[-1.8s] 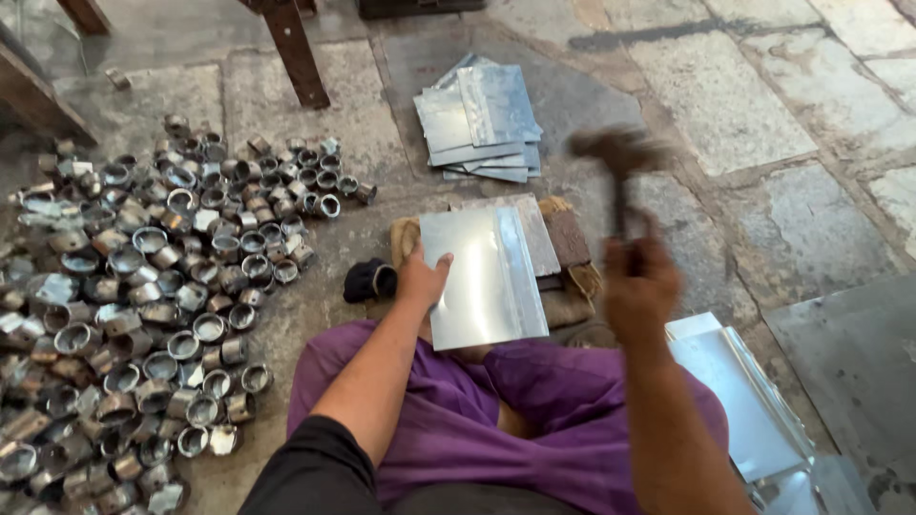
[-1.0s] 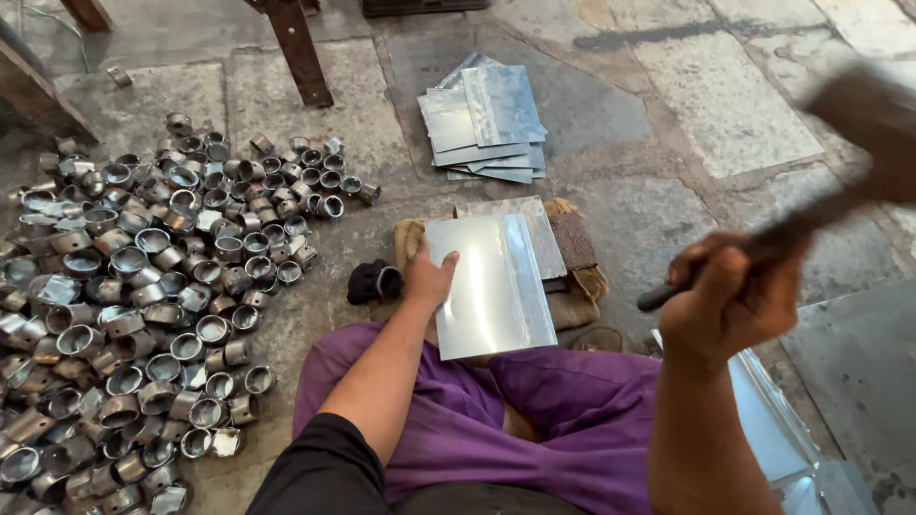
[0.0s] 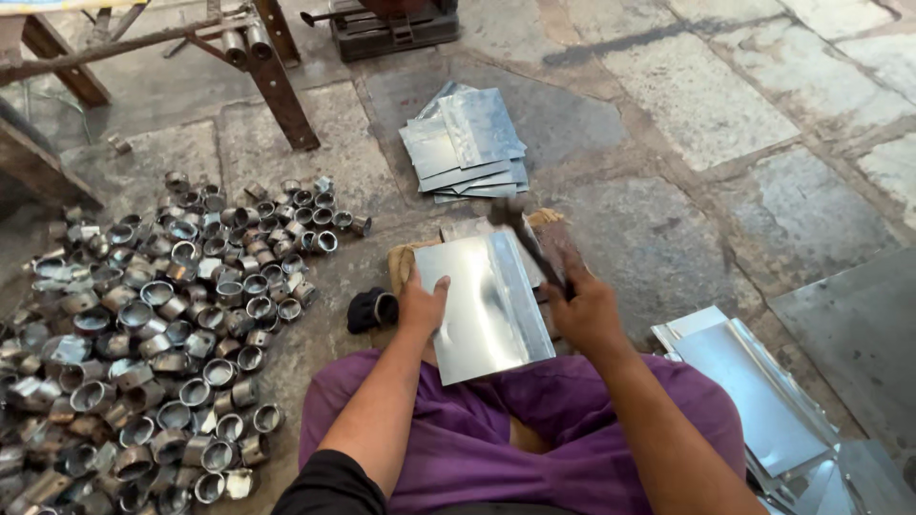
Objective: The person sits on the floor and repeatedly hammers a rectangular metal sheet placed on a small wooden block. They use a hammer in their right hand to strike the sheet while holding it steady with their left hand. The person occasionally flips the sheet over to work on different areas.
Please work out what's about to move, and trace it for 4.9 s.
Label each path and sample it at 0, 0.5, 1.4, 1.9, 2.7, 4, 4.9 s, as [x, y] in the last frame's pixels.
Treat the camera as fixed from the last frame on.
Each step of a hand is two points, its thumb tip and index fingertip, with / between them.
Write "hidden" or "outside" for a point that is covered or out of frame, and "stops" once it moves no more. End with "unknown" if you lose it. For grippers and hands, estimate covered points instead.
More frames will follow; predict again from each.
hammer: [530, 246] [527, 256] [596, 181] [542, 209] [524, 236] [562, 272] [606, 276]
rectangular metal sheet: [482, 306] [485, 306] [486, 309] [484, 310] [478, 307] [512, 144] [512, 144]
left hand: [448, 278]/[417, 257] [450, 279]/[410, 261] [452, 281]/[406, 259] [448, 286]/[405, 265] [440, 276]/[420, 263] [419, 194]/[422, 196] [434, 296]/[434, 292]
right hand: [545, 280]/[558, 245] [538, 291]/[537, 261] [584, 240]/[603, 212] [547, 260]/[561, 227] [534, 275]/[539, 247] [545, 311]/[556, 292] [758, 314]/[773, 312]

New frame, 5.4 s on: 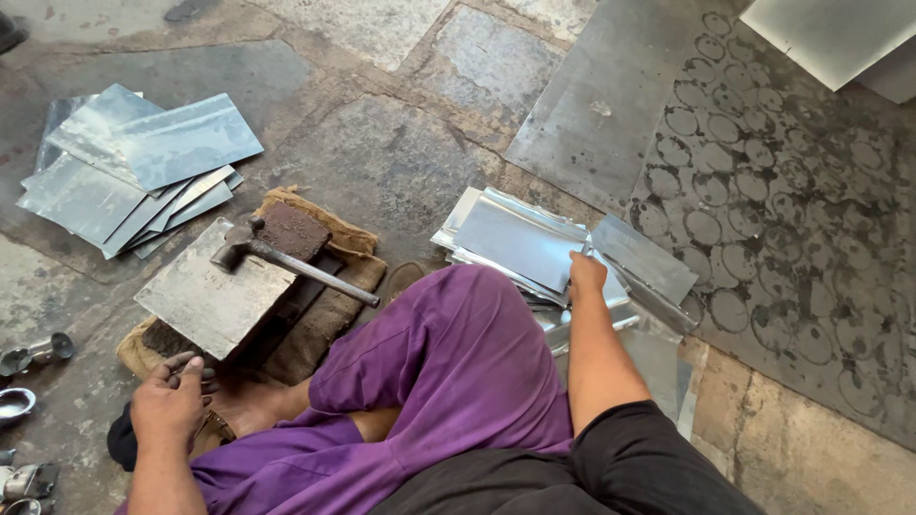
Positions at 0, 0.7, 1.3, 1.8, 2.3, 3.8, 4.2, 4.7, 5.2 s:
hammer: [286, 262] [286, 262] [286, 262] [267, 276] [277, 278] [423, 144] [296, 292] [372, 231] [471, 152]
rectangular metal sheet with ridged edge: [521, 242] [503, 209] [215, 182] [46, 274] [157, 309] [154, 281] stops
left hand: [198, 361]/[198, 356] [202, 360]/[200, 357] [221, 321]/[237, 285] [100, 344]/[82, 329] [143, 349]/[137, 354] [146, 317]/[113, 334] [150, 314]/[115, 332] [147, 315]/[109, 333] [153, 314]/[124, 326]
right hand: [570, 247]/[573, 251] [535, 205]/[538, 192] [337, 218]/[331, 199] [301, 299]/[308, 286] [316, 304]/[319, 301] [364, 230]/[365, 232] [324, 312]/[338, 313] [327, 310]/[344, 319] [325, 275]/[345, 288]

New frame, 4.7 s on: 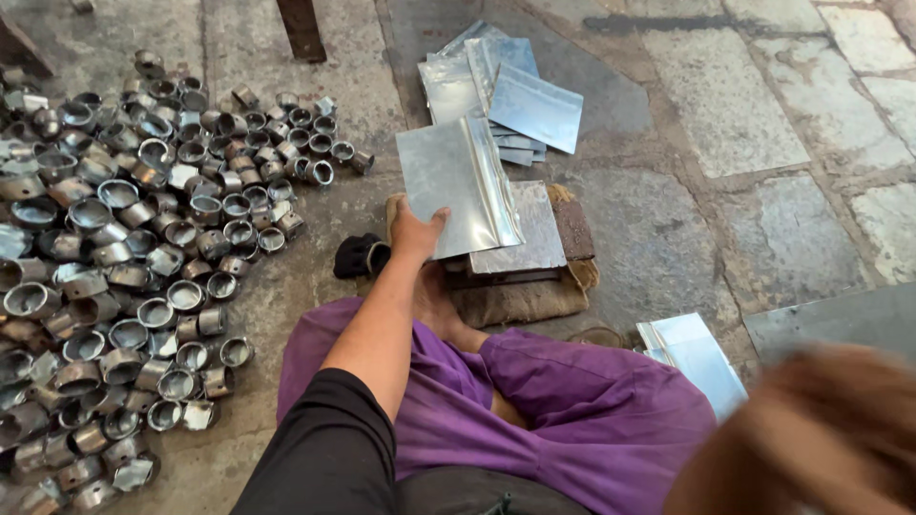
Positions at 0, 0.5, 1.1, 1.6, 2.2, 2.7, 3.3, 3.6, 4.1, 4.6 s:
hammer: [695, 315] [871, 345] [768, 237] [557, 276] [603, 292] [596, 287] [588, 282] [583, 279] [677, 284] [834, 294]
rectangular metal sheet with ridged edge: [458, 187] [463, 188] [474, 193] [469, 186] [468, 201] stops
left hand: [447, 209]/[413, 197] [451, 212]/[423, 201] [460, 216]/[432, 202] [457, 215]/[429, 200] [455, 223]/[426, 209] [454, 227]/[428, 213] [455, 225]/[418, 209] stops
right hand: [554, 318]/[552, 335] [586, 298]/[583, 318] [681, 313]/[674, 312] [569, 332]/[564, 350] [555, 334]/[560, 343] [553, 320]/[556, 335] [626, 299]/[620, 315] [550, 322]/[556, 333] [544, 319]/[550, 324] [732, 322]/[719, 319]

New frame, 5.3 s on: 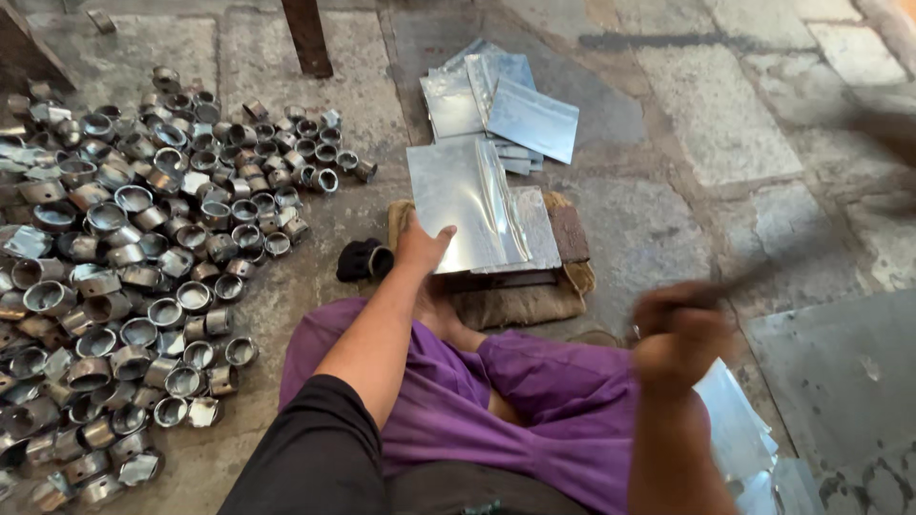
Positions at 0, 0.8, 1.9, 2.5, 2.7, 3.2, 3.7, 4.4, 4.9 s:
hammer: [787, 257] [878, 352] [525, 269] [606, 284] [569, 244] [627, 288] [848, 338] [849, 403] [793, 231]
rectangular metal sheet with ridged edge: [467, 206] [465, 214] [465, 218] stops
right hand: [698, 307]/[671, 303] [827, 364]/[799, 335] [535, 306]/[546, 304] [569, 302]/[583, 291] [562, 296]/[566, 302] [589, 292]/[607, 279] outside/[833, 349] [861, 466]/[829, 375] [728, 272]/[698, 272]

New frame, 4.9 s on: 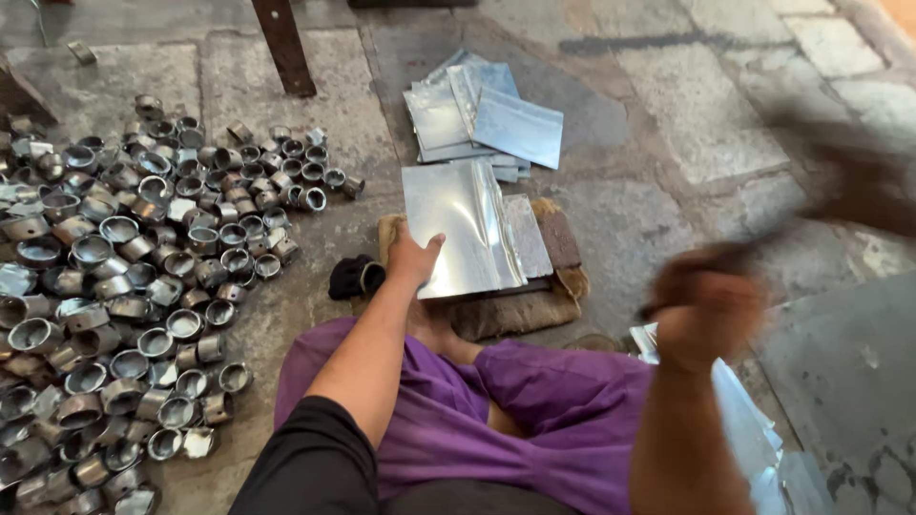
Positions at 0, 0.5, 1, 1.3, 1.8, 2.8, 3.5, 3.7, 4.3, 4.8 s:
hammer: [773, 232] [523, 260] [603, 287] [604, 211] [536, 268] [801, 243] [818, 255] [810, 421] [859, 360] [723, 228]
rectangular metal sheet with ridged edge: [461, 229] [462, 236] [466, 236] [466, 236] [464, 236] [464, 242] [465, 243] [467, 247] [467, 251] [465, 255]
right hand: [711, 275]/[684, 275] [535, 292]/[546, 300] [578, 306]/[581, 293] [607, 281]/[598, 296] [538, 309]/[544, 317] [773, 285]/[751, 261] [767, 294]/[745, 287] [651, 320]/[654, 312] [829, 379]/[797, 327] [670, 302]/[662, 302]

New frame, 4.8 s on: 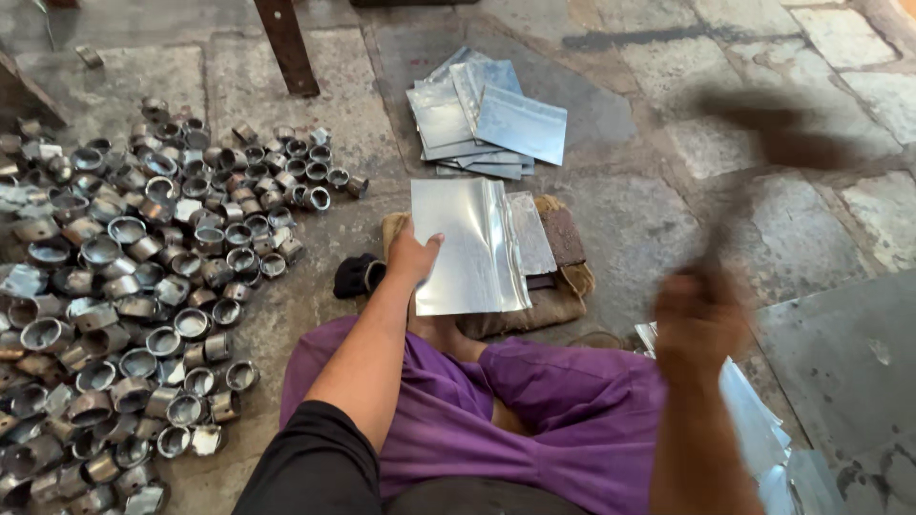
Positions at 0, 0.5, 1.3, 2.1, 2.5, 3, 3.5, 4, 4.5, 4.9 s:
hammer: [730, 215] [534, 257] [632, 209] [831, 249] [531, 270] [601, 246] [709, 209] [543, 260] [830, 409] [817, 204]
rectangular metal sheet with ridged edge: [468, 246] [467, 243] [466, 246] [465, 257] [465, 256] [465, 267] stops
left hand: [441, 233]/[420, 214] [439, 233]/[414, 213] [438, 238]/[417, 216] [436, 244]/[420, 227] stops
right hand: [675, 291]/[667, 291] [551, 311]/[560, 302] [615, 290]/[619, 285] [743, 273]/[751, 273] [566, 318]/[573, 308] [637, 316]/[654, 309] [636, 290]/[642, 284] [559, 320]/[562, 310] [646, 294]/[659, 284] [712, 271]/[716, 276]

